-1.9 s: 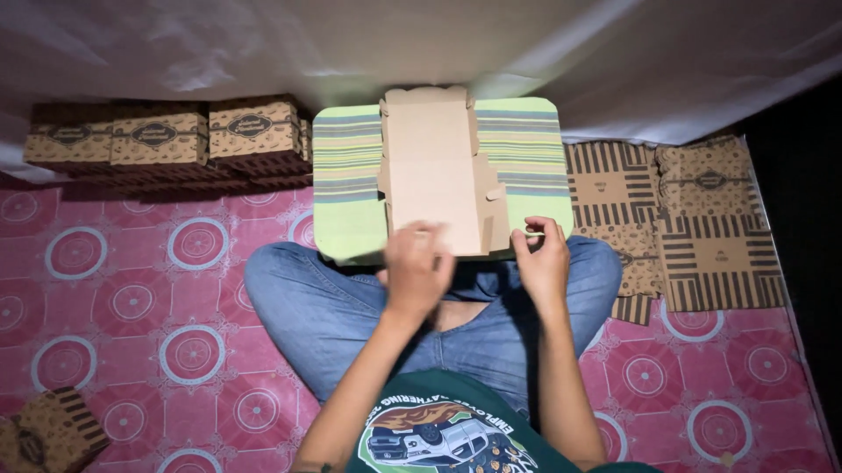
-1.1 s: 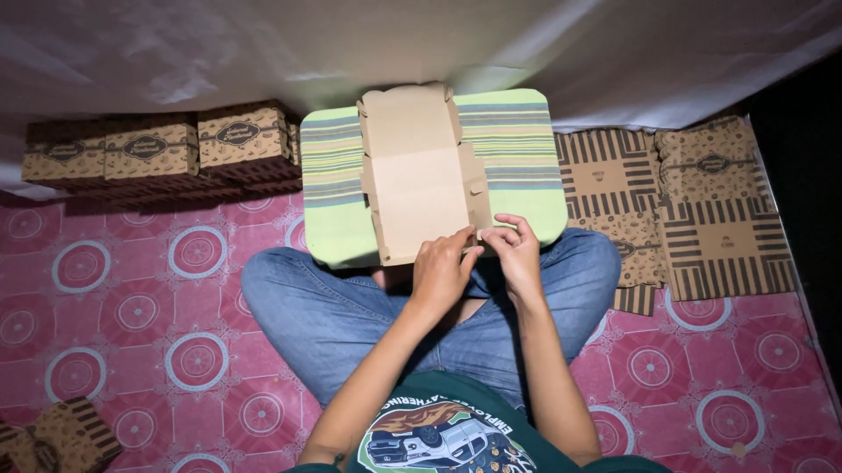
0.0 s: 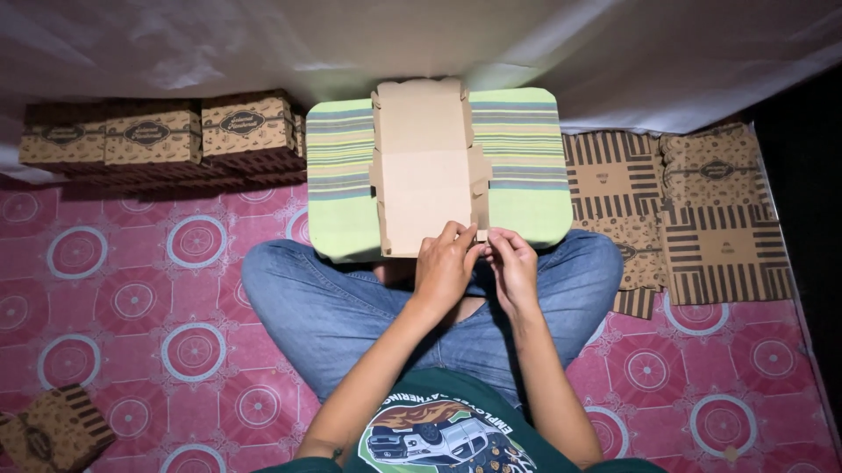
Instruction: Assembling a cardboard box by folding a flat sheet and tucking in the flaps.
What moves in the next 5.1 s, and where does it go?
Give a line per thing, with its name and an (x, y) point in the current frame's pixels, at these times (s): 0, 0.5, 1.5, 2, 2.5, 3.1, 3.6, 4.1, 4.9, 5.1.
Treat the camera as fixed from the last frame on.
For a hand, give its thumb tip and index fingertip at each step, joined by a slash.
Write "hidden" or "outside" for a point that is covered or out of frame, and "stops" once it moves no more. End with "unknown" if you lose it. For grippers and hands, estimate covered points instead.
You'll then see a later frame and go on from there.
patterned brown cardboard box: (426, 173) (425, 173) (427, 173) (430, 172) (426, 169) (429, 176) (432, 185) (432, 192) stops
left hand: (483, 250)/(475, 228) (481, 250)/(474, 228) (481, 252)/(480, 233) (400, 208)/(363, 187) (397, 212)/(383, 171) (405, 208)/(396, 176) (406, 205)/(398, 163) (401, 195)/(399, 181) (432, 186)/(436, 187) (400, 190)/(404, 190)
right hand: (490, 234)/(490, 230) (487, 236)/(490, 228) (488, 241)/(482, 231) (501, 201)/(514, 185) (463, 203)/(482, 159) (460, 200)/(466, 165) (464, 194)/(486, 153) (470, 188)/(471, 176) (472, 188)/(474, 183) (470, 188)/(473, 183)

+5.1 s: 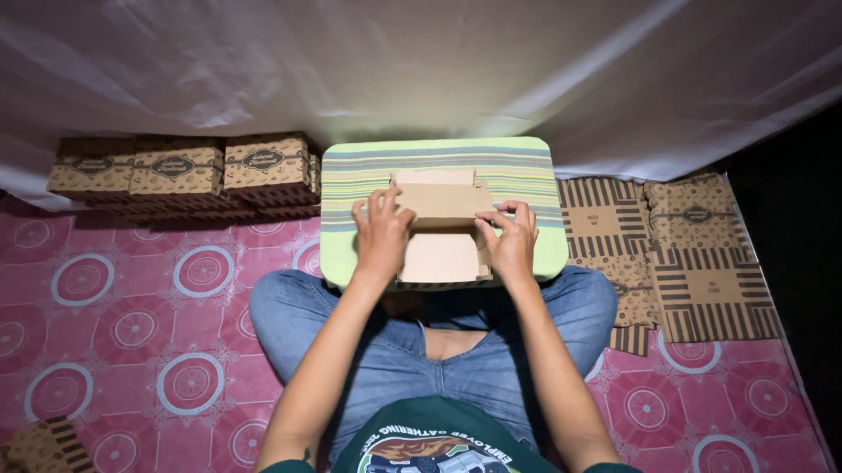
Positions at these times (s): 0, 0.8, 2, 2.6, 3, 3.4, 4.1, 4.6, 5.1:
left hand: (410, 224)/(413, 223) (393, 244)/(384, 210) (400, 235)/(391, 219) (402, 241)/(393, 228) (395, 239)/(395, 233) (488, 227)/(468, 228) (481, 238)/(486, 229) (481, 244)/(488, 234) (481, 247)/(487, 233)
right hand: (476, 225)/(478, 220) (398, 234)/(398, 231) (406, 237)/(407, 231) (409, 237)/(408, 234) (420, 244)/(417, 239) (487, 248)/(500, 230) (492, 235)/(500, 225) stops

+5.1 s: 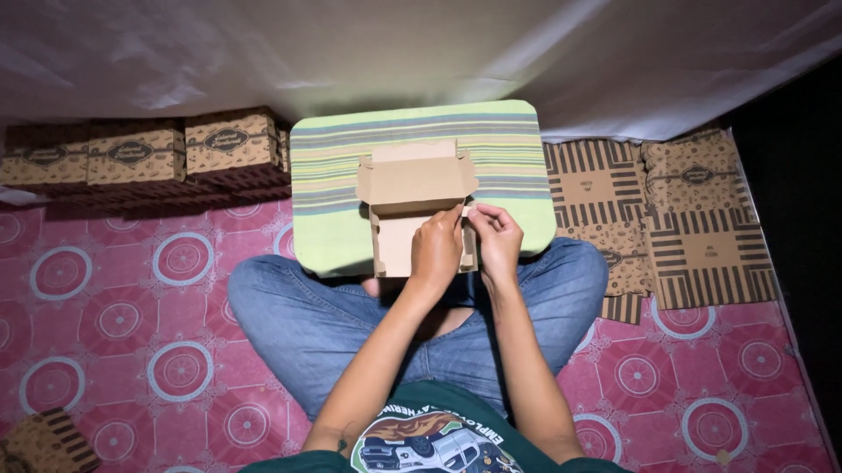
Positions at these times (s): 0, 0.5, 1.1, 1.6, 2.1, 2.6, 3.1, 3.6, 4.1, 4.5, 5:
patterned brown cardboard box: (418, 209) (417, 210) (413, 212) (412, 206) (410, 219) (405, 228) (411, 213) (412, 217) (397, 227) stops
left hand: (457, 224)/(463, 209) (461, 227)/(465, 213) (349, 207)/(355, 198) (355, 179)/(346, 159) (363, 183)/(359, 164) (364, 191)/(361, 171) (348, 175)/(335, 142) (373, 168)/(364, 148) (436, 171)/(432, 163) (438, 174)/(441, 163) (443, 177)/(442, 167)
right hand: (471, 212)/(477, 205) (473, 211)/(473, 204) (487, 196)/(484, 187) (464, 172)/(474, 152) (414, 177)/(413, 148) (384, 181)/(372, 169) (484, 167)/(499, 146) (470, 160)/(476, 152) (444, 170)/(445, 165) (447, 170)/(449, 166) (455, 173)/(449, 169)

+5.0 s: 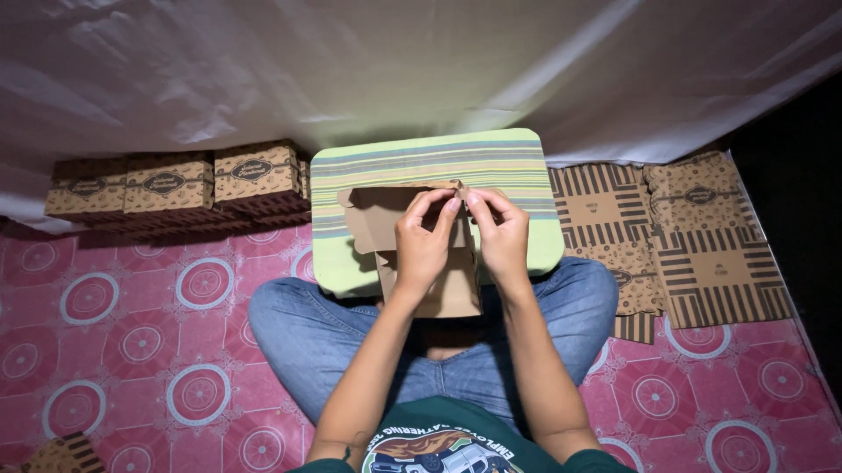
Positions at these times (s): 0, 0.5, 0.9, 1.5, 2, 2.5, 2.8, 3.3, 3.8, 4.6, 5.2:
patterned brown cardboard box: (418, 247) (415, 245) (411, 251) (414, 250) (437, 239) (431, 233) (436, 251) (431, 255) (431, 254) (432, 249) (419, 247)
left hand: (459, 200)/(458, 190) (457, 205)/(461, 186) (460, 199)/(458, 193) (466, 199)/(460, 198) (438, 214)/(450, 195) (376, 208)/(383, 185) (390, 248)/(399, 235) (399, 294)/(404, 283) (400, 297)/(404, 283) (413, 288)/(394, 262) (409, 268)/(379, 259)
right hand: (470, 195)/(464, 192) (465, 201)/(467, 186) (471, 199)/(473, 189) (475, 199)/(474, 187) (493, 186)/(490, 172) (491, 190)/(487, 176) (495, 233)/(485, 217) (490, 281)/(477, 262) (489, 285)/(480, 267) (475, 281)/(486, 256) (471, 278)/(484, 255)

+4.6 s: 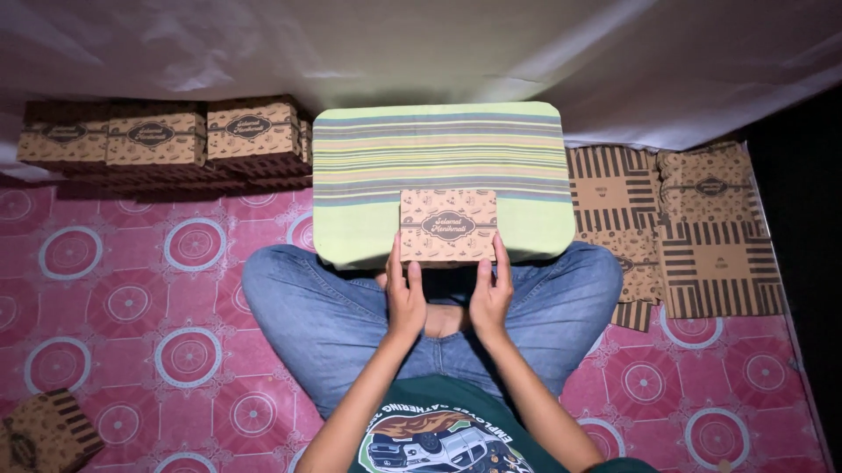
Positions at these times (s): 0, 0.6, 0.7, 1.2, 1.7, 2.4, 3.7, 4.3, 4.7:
patterned brown cardboard box: (449, 227) (442, 220) (439, 218) (355, 237) (147, 253) (131, 235) (129, 215) stops
left hand: (416, 264)/(398, 236) (414, 243)/(381, 232) (413, 239)/(374, 238) (343, 251)/(312, 249) (115, 271)/(116, 283) (104, 252)/(124, 258) (358, 196)/(349, 178) (367, 203)/(359, 188) (368, 204)/(360, 188)
right hand: (481, 260)/(495, 235) (479, 257)/(494, 234) (475, 256)/(492, 233) (424, 269)/(428, 247) (459, 241)/(454, 231) (480, 236)/(475, 225) (540, 222)/(564, 186) (549, 217)/(570, 182) (575, 220)/(581, 218)

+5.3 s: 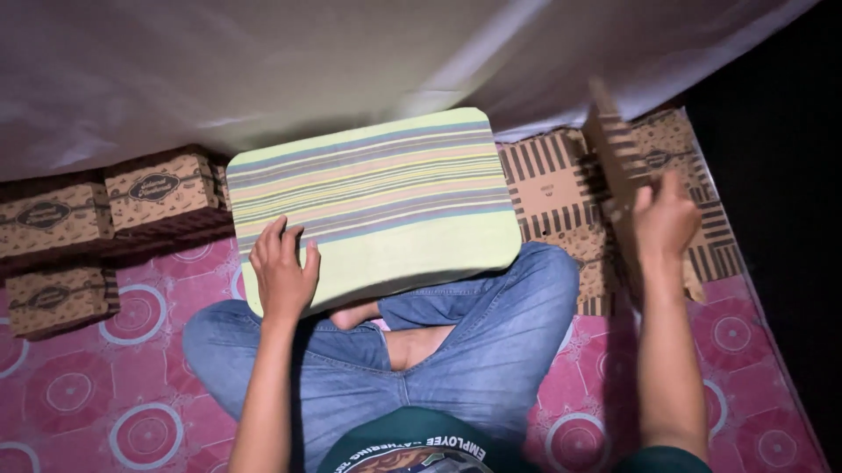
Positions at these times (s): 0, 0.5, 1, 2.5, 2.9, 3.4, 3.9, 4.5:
flat striped cardboard box sheet: (634, 197) (661, 191) (449, 290) (364, 225) (362, 229) (366, 233) (403, 201) (398, 207)
left hand: (312, 247)/(299, 230) (317, 251)/(303, 229) (373, 268)/(341, 210) (356, 254)/(305, 232) (345, 303)/(302, 278) (354, 289)/(342, 249) (391, 215)/(365, 188) (382, 205)/(355, 179)
right hand: (649, 188)/(661, 184) (704, 201)/(711, 185) (556, 224)/(548, 196) (380, 222)/(386, 185) (382, 221)/(388, 186) (390, 219)/(392, 184) (419, 207)/(418, 175) (460, 227)/(462, 199)

